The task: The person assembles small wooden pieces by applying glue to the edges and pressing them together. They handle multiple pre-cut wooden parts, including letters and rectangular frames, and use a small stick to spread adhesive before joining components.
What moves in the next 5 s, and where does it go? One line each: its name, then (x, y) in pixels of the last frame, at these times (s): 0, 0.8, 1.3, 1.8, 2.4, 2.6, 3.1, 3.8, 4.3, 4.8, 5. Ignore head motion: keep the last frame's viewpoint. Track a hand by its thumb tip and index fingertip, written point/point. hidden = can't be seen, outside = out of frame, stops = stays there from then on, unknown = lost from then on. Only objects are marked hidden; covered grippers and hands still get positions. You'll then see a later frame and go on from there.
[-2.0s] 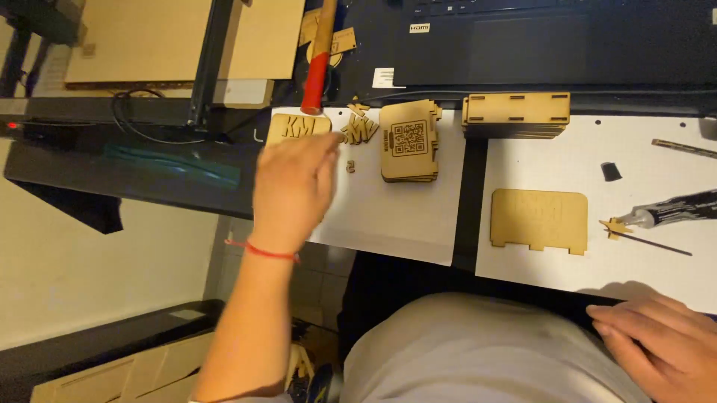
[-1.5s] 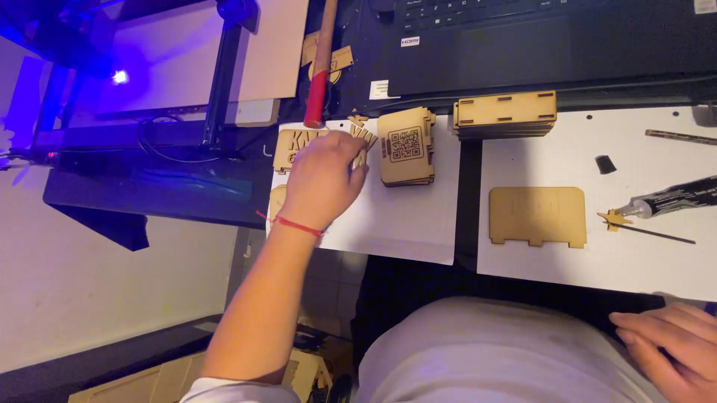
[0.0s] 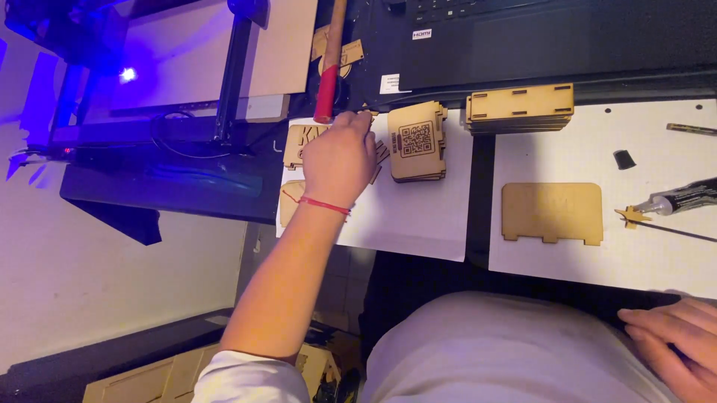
wooden letter K: hidden hidden hidden hidden (450, 211) (450, 211) (450, 211) (360, 137) (366, 138) stops
small wooden number 5: (361, 180) (361, 180) (361, 180) (361, 180) (361, 180) (361, 180) (361, 180) (361, 180) (358, 189) (413, 204) (439, 211)
left hand: (366, 136)/(365, 127) (367, 142)/(364, 128) (354, 147)/(367, 141) (414, 219)/(417, 211) (406, 195)/(415, 181) (331, 178)/(336, 173) (368, 182)/(354, 169) (330, 199)/(323, 180) (345, 190)/(350, 188) (417, 212)/(419, 212) (420, 213)/(421, 209)
right hand: (631, 332)/(620, 312) (634, 335)/(622, 313) (636, 337)/(628, 315) (636, 337)/(620, 317) (633, 335)/(618, 316) (629, 341)/(613, 317) (450, 235)/(468, 209) (359, 140)/(372, 136) (407, 176)/(411, 150) (513, 291)/(506, 269) (508, 295)/(501, 272)

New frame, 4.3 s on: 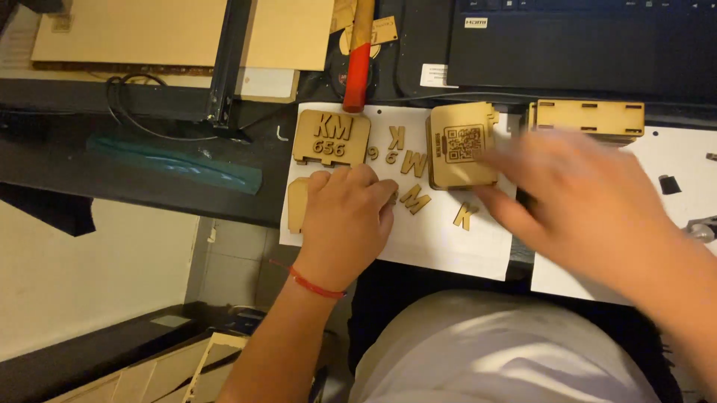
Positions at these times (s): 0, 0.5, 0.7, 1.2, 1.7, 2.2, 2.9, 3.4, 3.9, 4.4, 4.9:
wooden letter K: (465, 216) (465, 216) (465, 216) (465, 216) (465, 216) (465, 216) hidden hidden hidden hidden (491, 216)
wooden letter M: (414, 199) (414, 199) (414, 199) (414, 199) (414, 199) (414, 199) (414, 199) (450, 219) (455, 222) (460, 225) (494, 220)
small wooden number 5: (393, 197) (463, 220) (494, 230) (495, 233) (491, 228) (530, 211) (588, 184) stops
small wooden number 6: (373, 153) (373, 153) (373, 153) hidden hidden hidden hidden hidden (393, 151) (407, 182) (396, 207)
small wooden number 6: (391, 158) (391, 158) (391, 158) (391, 158) (391, 156) (393, 158) (393, 164) (394, 164) (399, 152) (413, 183) (403, 208)
left hand: (386, 199)/(390, 197) (478, 232)/(483, 233) (482, 234)/(485, 230) (375, 161)/(383, 169) (383, 168)/(385, 164) (391, 164)/(386, 161) (391, 169)/(392, 161) (389, 166)/(387, 162) (393, 156)/(395, 154) (405, 186)/(408, 177) (392, 210)/(400, 204)
right hand: (485, 194)/(490, 164) (581, 323)/(571, 298) (576, 327)/(567, 302) (501, 253)/(497, 226) (495, 234)/(491, 213) (589, 203)/(585, 185) (456, 227)/(440, 210) (459, 245)/(454, 233) (480, 234)/(472, 231) (481, 239)/(480, 234) (507, 223)/(512, 207)

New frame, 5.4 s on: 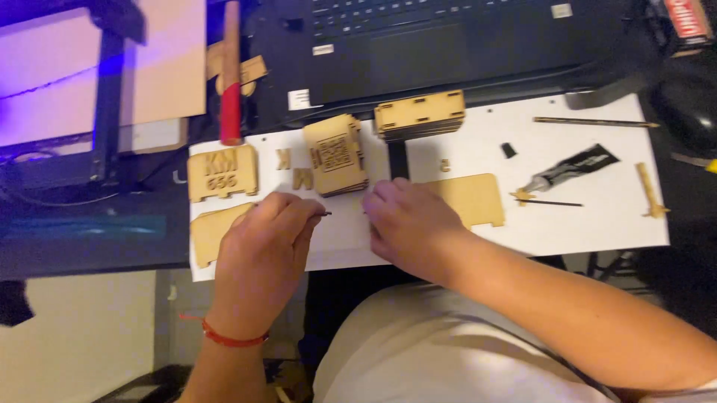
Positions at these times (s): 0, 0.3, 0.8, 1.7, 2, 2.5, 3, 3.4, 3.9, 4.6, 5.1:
thin wooden glue stick: (551, 203) (551, 203) (551, 203) (551, 203) (551, 203) (545, 205) (546, 209) (546, 212) (547, 211) (555, 217) (539, 211)
wooden letter K: (409, 192) (430, 179) (466, 158) stops
wooden letter M: (428, 184) (465, 164) (460, 160) (467, 158) stops
small wooden number 6: (323, 214) hidden hidden hidden (424, 173) stops
small wooden number 6: (328, 214) (419, 171) (433, 161) (427, 161) stops
left hand: (315, 217)/(319, 214) (408, 171)/(411, 173) (422, 163)/(424, 164) (434, 157)/(426, 169) (465, 188)/(458, 196) (440, 214)/(441, 211) (445, 229)/(447, 199) (472, 222)/(477, 195) (501, 201)/(507, 190) (514, 192)/(512, 193) (514, 187)/(510, 194)
right hand: (375, 231)/(378, 216) (455, 186)/(463, 163) (477, 170)/(473, 144) (614, 203)/(606, 178) (619, 192)/(608, 171) (561, 215)/(561, 201) (561, 216)/(565, 211) (561, 218)/(563, 215) (563, 217)/(561, 213) (578, 233)/(574, 233) (560, 221)/(556, 226)

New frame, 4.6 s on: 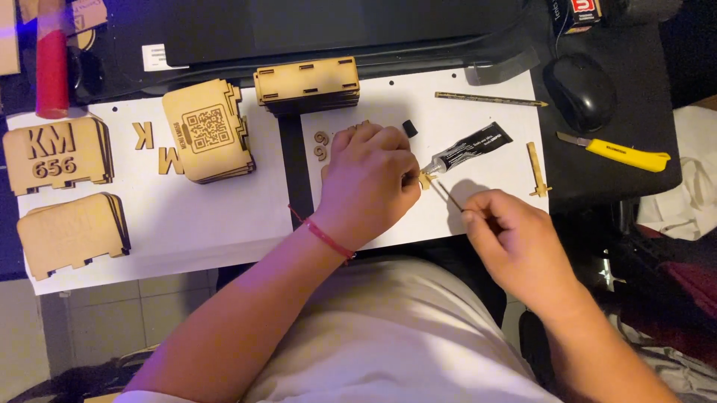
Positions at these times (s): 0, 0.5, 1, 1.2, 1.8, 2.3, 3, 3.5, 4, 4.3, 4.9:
thin wooden glue stick: (453, 199) (438, 192) (439, 194) (440, 196) (447, 198) (472, 186) (485, 191) (487, 235) (467, 238) (459, 235) (454, 230)
wooden letter M: (362, 137) (362, 137) (362, 137) (362, 137) (362, 137) (362, 137) (386, 151) (419, 208) (407, 237) (409, 230) (403, 230)
left hand: (412, 174)/(410, 176) (411, 169)/(408, 177) (409, 171)/(407, 176) (427, 163)/(424, 165) (454, 144)/(450, 149) (355, 141)/(345, 138) (375, 161)/(385, 132) (417, 232)/(419, 185) (412, 264)/(404, 219) (413, 255)/(411, 209) (409, 256)/(401, 207)
right hand: (470, 216)/(467, 216) (455, 204)/(452, 209) (457, 204)/(454, 208) (455, 204)/(455, 207) (464, 207)/(462, 208) (489, 201)/(484, 211) (494, 199)/(483, 206) (488, 240)/(480, 236) (498, 241)/(489, 234) (491, 244)/(488, 241) (493, 239)/(484, 228)

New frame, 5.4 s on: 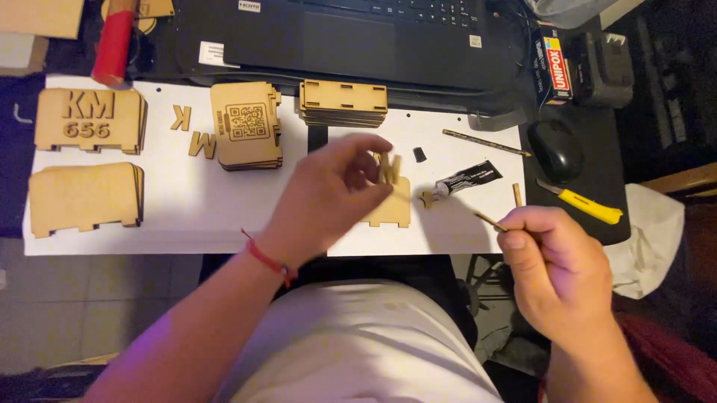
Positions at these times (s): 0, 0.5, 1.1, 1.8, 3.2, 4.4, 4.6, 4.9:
thin wooden glue stick: (493, 224) (505, 230) (498, 231) (543, 215) (487, 236) (499, 235) (498, 240) (485, 245)
wooden letter K: (380, 156) (380, 156) (381, 156) (490, 217) (462, 225) (456, 239) stops
wooden letter M: (389, 169) (402, 156) stops
left hand: (392, 190)/(393, 159) (394, 170)/(392, 141) (384, 155)/(374, 159) (493, 228)/(502, 201) (457, 255)/(470, 202) (448, 269)/(458, 218) (446, 268)/(457, 218) (442, 264)/(454, 213)
right hand: (512, 234)/(505, 227) (523, 240)/(516, 233) (516, 241)/(508, 238) (534, 234)/(512, 231) (511, 249)/(503, 239) (527, 243)/(519, 235) (529, 248)/(515, 239) (515, 248)/(509, 239)

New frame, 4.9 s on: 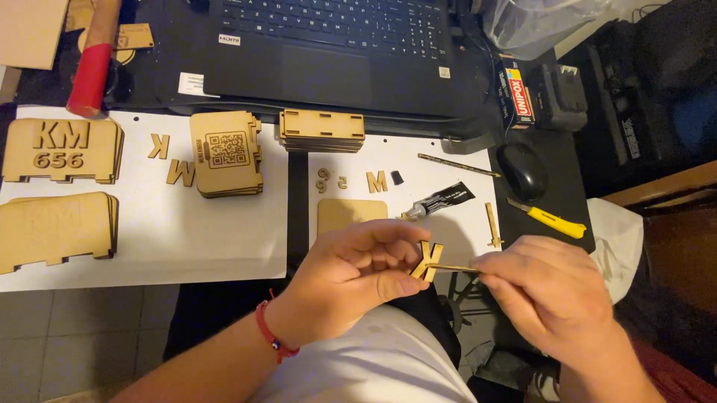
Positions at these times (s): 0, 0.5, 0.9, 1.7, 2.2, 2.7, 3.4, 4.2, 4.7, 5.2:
thin wooden glue stick: (457, 268) (493, 222) (435, 222) (441, 217) (442, 219) (457, 223) (423, 237) stops
wooden letter K: (427, 261) (403, 220) (379, 176) (350, 191) (343, 192) (344, 193) (401, 195) hidden hidden hidden
left hand: (417, 288)/(426, 239) (395, 244)/(403, 201) (376, 196)/(373, 161) (347, 212)/(345, 181) (339, 211)/(337, 181) (339, 214)/(338, 181) (401, 213)/(403, 184) (461, 208)/(465, 189) stops
right hand: (484, 270)/(478, 261) (508, 237)/(500, 232) (451, 227)/(445, 228) (455, 220)/(449, 223) (453, 221)/(447, 222) (465, 227)/(460, 226) (436, 252)/(432, 250) (430, 246)/(424, 238) stops

